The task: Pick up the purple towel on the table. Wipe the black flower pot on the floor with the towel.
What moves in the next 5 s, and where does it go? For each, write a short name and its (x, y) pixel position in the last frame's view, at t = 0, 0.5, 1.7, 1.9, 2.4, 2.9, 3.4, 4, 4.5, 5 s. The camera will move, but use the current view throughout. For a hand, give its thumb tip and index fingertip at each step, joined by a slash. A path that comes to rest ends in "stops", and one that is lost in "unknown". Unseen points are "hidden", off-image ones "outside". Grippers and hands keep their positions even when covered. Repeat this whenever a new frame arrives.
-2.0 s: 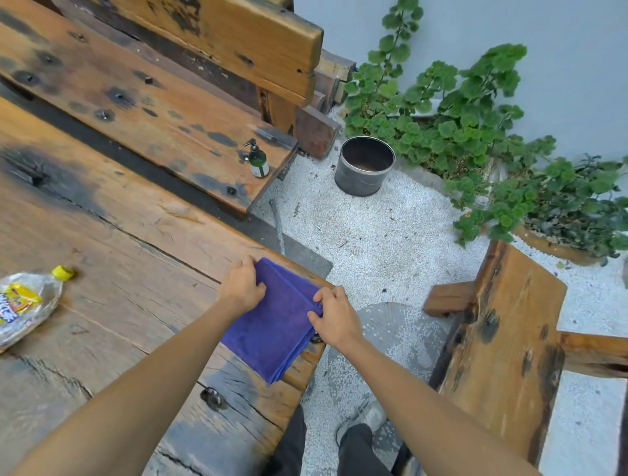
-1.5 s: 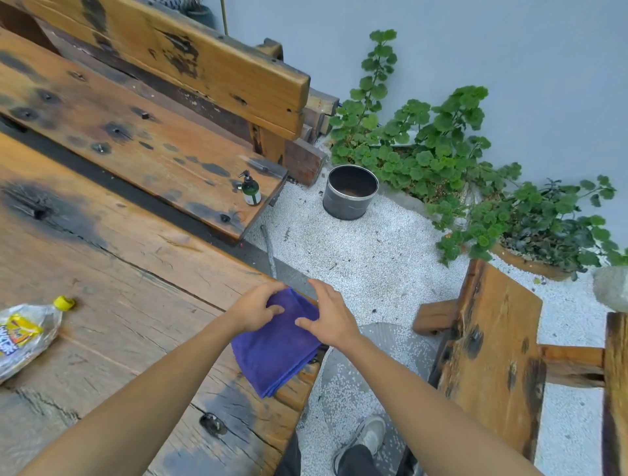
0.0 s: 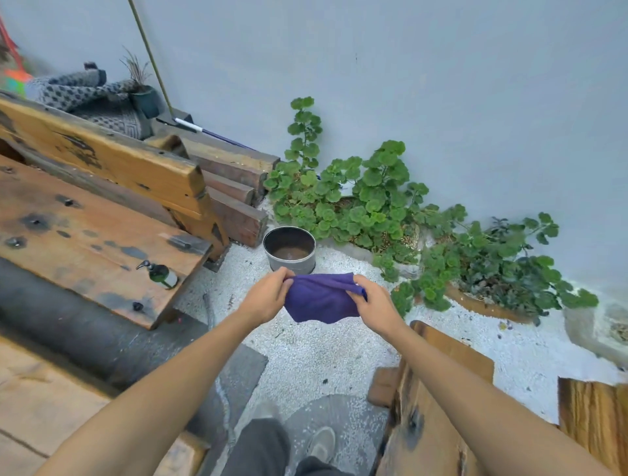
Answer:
purple towel: (322, 297) (329, 258) (329, 249) (329, 260) (333, 265) (330, 265) (335, 268) (317, 272) (316, 276) (324, 287)
black flower pot with metal rim: (290, 251) (290, 251) (290, 251) (290, 251) (290, 251) (312, 275) (316, 282) (315, 283) (315, 281) (314, 278)
left hand: (289, 279)/(292, 281) (304, 249)/(306, 254) (324, 245)/(329, 244) (316, 252)/(320, 246) (305, 260)/(316, 247) (302, 253)/(309, 245) (312, 263)/(315, 254) (319, 255)/(324, 248) (318, 260)/(322, 253) (319, 262)/(322, 254)
right hand: (352, 291)/(342, 290) (352, 263)/(345, 262) (335, 256)/(328, 239) (334, 254)/(332, 240) (337, 261)/(330, 247) (335, 262)/(326, 249) (343, 265)/(334, 252) (311, 271)/(306, 266) (310, 283)/(302, 277) (321, 298)/(313, 294)

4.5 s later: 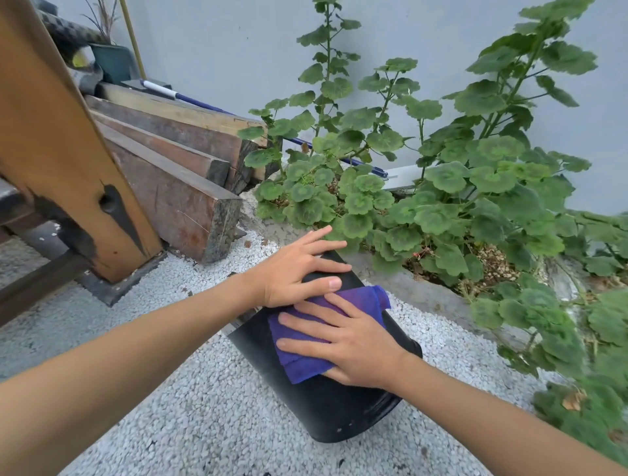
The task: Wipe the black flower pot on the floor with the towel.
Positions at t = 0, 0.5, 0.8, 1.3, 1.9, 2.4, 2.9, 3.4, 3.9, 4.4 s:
purple towel: (327, 331) (352, 372) (365, 389) (404, 408) (358, 257) (363, 328) (405, 371) (398, 279) (391, 291) (390, 292)
black flower pot with metal rim: (324, 348) (320, 341) (323, 345) (323, 349) (332, 354) (318, 347) (323, 348) (336, 356) (331, 353) (324, 349)
left hand: (338, 277)/(350, 265) (341, 285)/(350, 267) (349, 299)/(355, 270) (350, 299)/(359, 269) (357, 301)/(360, 227) (346, 279)/(350, 221) (366, 297)/(375, 251) (371, 305)/(379, 261) (358, 271)/(362, 254) (345, 286)/(350, 276)
right hand: (308, 355)/(283, 332) (338, 411)/(314, 393) (358, 437)/(333, 417) (412, 419)/(380, 418) (355, 264)/(349, 245) (367, 349)/(347, 318) (420, 385)/(388, 363) (396, 265)/(384, 255) (392, 292)/(377, 304) (394, 296)/(385, 322)

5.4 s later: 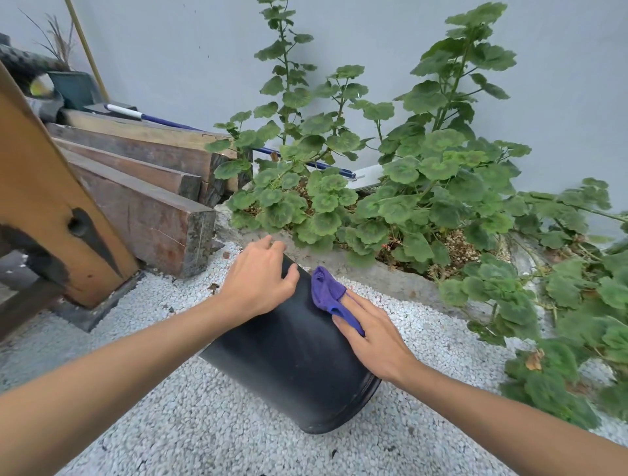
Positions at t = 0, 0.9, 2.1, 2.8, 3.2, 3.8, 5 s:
purple towel: (332, 296) (326, 346) (276, 316) (304, 372) (304, 371) (347, 300) (272, 357)
black flower pot with metal rim: (294, 343) (290, 323) (281, 333) (282, 323) (288, 331) (287, 361) (248, 353)
left hand: (293, 265)/(280, 250) (266, 244)/(252, 237) (282, 260)/(294, 243) (293, 262)/(283, 222) (305, 260)/(288, 236) (316, 288)/(301, 243) (274, 266)/(274, 239)
right hand: (335, 316)/(330, 291) (318, 366)/(310, 335) (275, 346)/(248, 320) (305, 421)/(283, 407) (305, 387)/(278, 372) (352, 283)/(339, 286) (273, 395)/(243, 374)

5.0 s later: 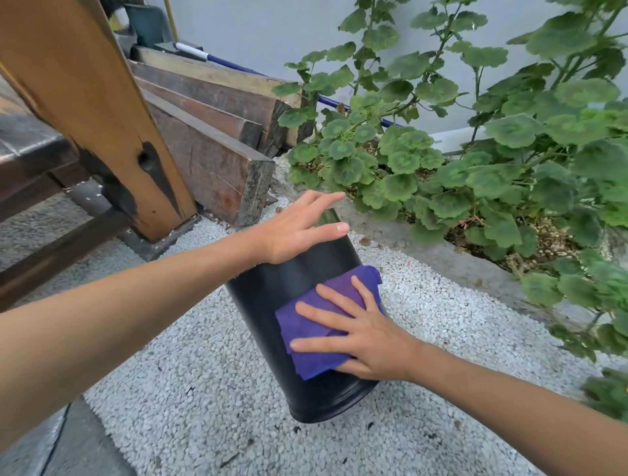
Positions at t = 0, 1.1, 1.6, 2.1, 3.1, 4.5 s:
purple towel: (326, 321) (401, 244) (346, 233) (336, 313) (406, 354) (437, 300)
black flower pot with metal rim: (304, 312) (317, 322) (314, 322) (293, 316) (305, 328) (342, 303)
left hand: (346, 225)/(343, 196) (360, 233)/(353, 200) (358, 220)/(355, 196) (343, 222)/(340, 198) (355, 241)/(352, 208) (338, 224)/(334, 206)
right hand: (322, 358)/(295, 333) (408, 227)/(390, 223) (341, 241)/(337, 214) (334, 340)/(315, 313) (427, 313)/(402, 322) (450, 282)/(441, 265)

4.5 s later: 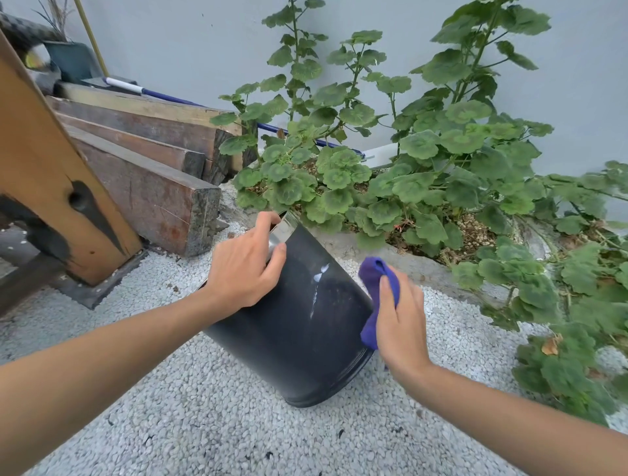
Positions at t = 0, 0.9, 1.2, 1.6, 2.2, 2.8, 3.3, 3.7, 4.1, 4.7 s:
purple towel: (377, 297) (346, 294) (343, 281) (310, 233) (307, 294) (344, 328) (362, 282) (348, 270) (322, 233) (277, 282)
black flower pot with metal rim: (292, 314) (288, 316) (288, 316) (280, 316) (269, 317) (273, 321) (277, 319) (277, 319) (274, 324) (257, 335)
left hand: (279, 240)/(275, 225) (328, 242)/(303, 225) (324, 237)/(296, 237) (297, 229)/(302, 206) (293, 229)/(300, 221) (307, 244)/(301, 241) (305, 240)/(282, 235) (294, 232)/(285, 224) (280, 236)/(266, 242) (261, 243)/(265, 237)
right hand: (385, 280)/(377, 266) (344, 323)/(333, 294) (354, 286)/(341, 266) (310, 242)/(297, 221) (301, 333)/(278, 314) (352, 387)/(328, 364) (372, 264)/(356, 263) (356, 254)/(343, 246) (331, 211)/(318, 204) (271, 311)/(252, 281)

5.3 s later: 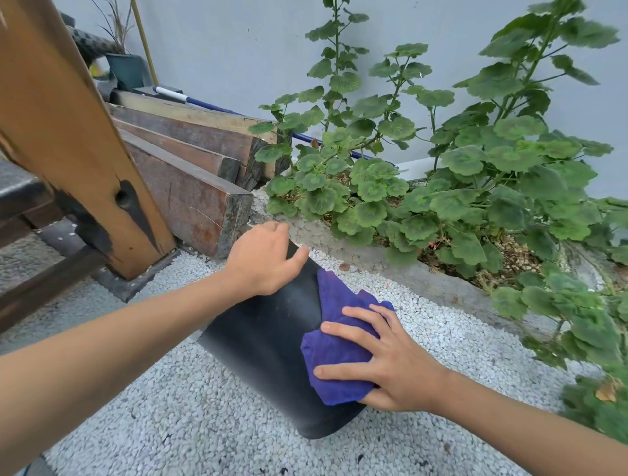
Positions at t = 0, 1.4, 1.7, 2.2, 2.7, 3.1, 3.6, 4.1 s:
purple towel: (343, 339) (333, 301) (309, 266) (254, 314) (286, 381) (331, 410) (394, 387) (388, 383)
black flower pot with metal rim: (286, 341) (287, 360) (279, 364) (260, 382) (241, 387) (253, 382) (263, 376) (278, 341)
left hand: (305, 245)/(282, 232) (298, 254)/(288, 249) (285, 222)/(278, 232) (265, 247)/(275, 267) (261, 277)/(270, 270) (285, 271)/(288, 260) (279, 273)/(285, 258) (272, 257)/(286, 207)
right hand: (346, 386)/(319, 369) (333, 300)/(323, 286) (309, 254)/(294, 238) (258, 342)/(229, 313) (289, 429)/(255, 407) (341, 455)/(299, 448) (394, 356)/(386, 356) (387, 359)/(371, 342)

